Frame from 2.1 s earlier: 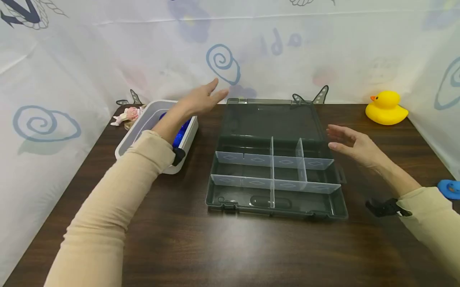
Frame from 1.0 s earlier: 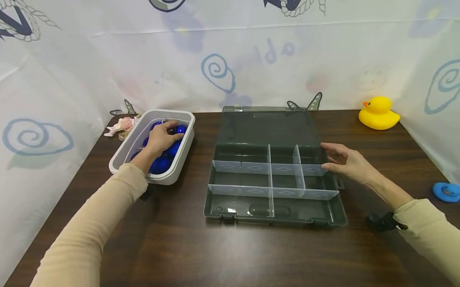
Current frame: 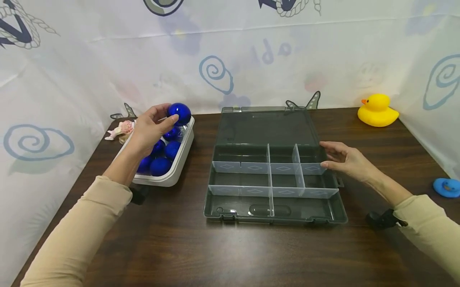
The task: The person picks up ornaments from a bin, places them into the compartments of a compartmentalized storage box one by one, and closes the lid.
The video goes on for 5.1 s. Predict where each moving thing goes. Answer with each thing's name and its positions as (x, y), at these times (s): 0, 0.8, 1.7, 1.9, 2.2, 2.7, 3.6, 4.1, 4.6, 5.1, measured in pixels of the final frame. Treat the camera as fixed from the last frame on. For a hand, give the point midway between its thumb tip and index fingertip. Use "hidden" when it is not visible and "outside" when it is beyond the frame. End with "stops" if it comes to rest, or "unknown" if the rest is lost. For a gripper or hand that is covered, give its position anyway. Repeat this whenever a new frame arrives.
shiny blue ball ornament: (179, 115) (286, 130) (311, 150) (311, 150) (308, 158) stops
shiny blue ball ornament: (172, 133) (172, 133) (172, 133) (172, 133) (172, 133) (172, 133) (172, 133) (176, 135) (171, 125) (219, 122)
left hand: (171, 111) (275, 127) (301, 149) (300, 150) (300, 149) (251, 132) (168, 126) (173, 132) (164, 120) (211, 117)

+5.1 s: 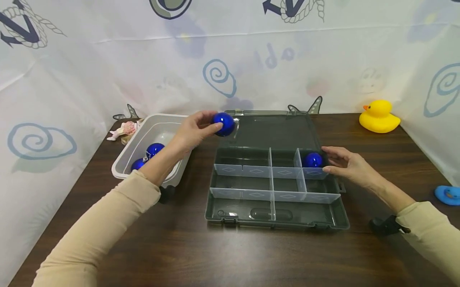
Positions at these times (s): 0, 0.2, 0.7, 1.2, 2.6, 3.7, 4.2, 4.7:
shiny blue ball ornament: (223, 124) (255, 136) (282, 150) (284, 157) (282, 161) stops
glittery blue ball ornament: (174, 152) (174, 152) (174, 152) (174, 152) hidden (176, 148) (169, 137) (208, 137)
left hand: (214, 120) (247, 131) (275, 146) (277, 153) (192, 132) (172, 146) (162, 134) (198, 134)

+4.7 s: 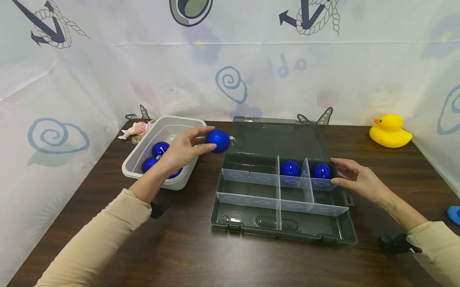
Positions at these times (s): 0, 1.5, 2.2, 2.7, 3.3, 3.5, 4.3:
glittery blue ball ornament: (218, 141) (251, 167) stops
shiny blue ball ornament: (161, 151) (161, 151) (161, 151) (163, 151) (171, 150) (172, 149) (215, 130)
left hand: (208, 138) (240, 160) (157, 136) (158, 142) (166, 145) (167, 144) (207, 126)

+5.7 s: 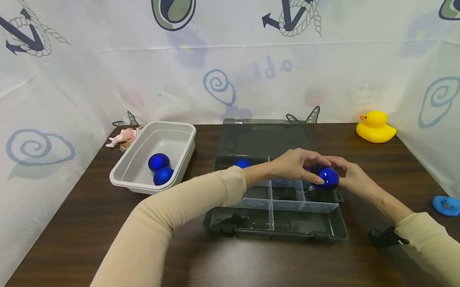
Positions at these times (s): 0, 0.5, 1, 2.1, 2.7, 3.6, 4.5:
shiny blue ball ornament: (327, 179) (320, 189) (314, 193) stops
matte blue ball ornament: (159, 163) (159, 163) (159, 163) (159, 163) (159, 162) (159, 147) (261, 169)
left hand: (320, 175) (315, 187) (308, 182) (157, 147) (153, 152) (153, 142) (254, 164)

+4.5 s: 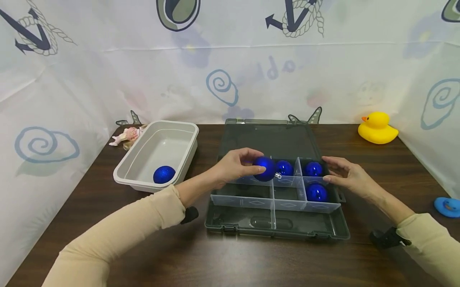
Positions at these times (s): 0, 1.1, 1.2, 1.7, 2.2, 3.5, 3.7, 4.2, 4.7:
matte blue ball ornament: (264, 168) (285, 191) stops
glittery blue ball ornament: (164, 175) (164, 175) (164, 175) (164, 175) (164, 175) (164, 172) (165, 163) (184, 150) (231, 174)
left hand: (257, 163) (277, 180) (277, 180) (235, 164) (164, 154) (162, 168) (159, 158) (177, 143) (222, 166)

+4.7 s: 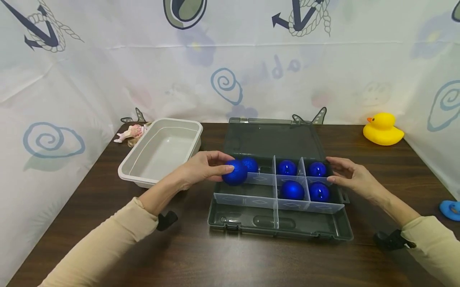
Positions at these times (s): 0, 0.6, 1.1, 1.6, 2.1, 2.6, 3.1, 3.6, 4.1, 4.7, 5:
gray compartment storage box with hinged lid: (278, 186) (278, 186) (278, 186) (278, 186) (278, 186) (277, 186) (277, 182) (279, 177) (281, 174) (282, 155) (282, 159)
glittery blue ball ornament: (234, 172) (243, 182) (249, 187) (253, 189) stops
left hand: (226, 165) (235, 177) (235, 180) (224, 138) (219, 124) (221, 129) (221, 126) (219, 119) (219, 115) (221, 113) (219, 128)
right hand: (322, 168) (321, 168) (321, 168) (324, 163) (322, 138) (317, 136) (317, 133) (322, 125) (328, 120) (335, 121) (337, 133)

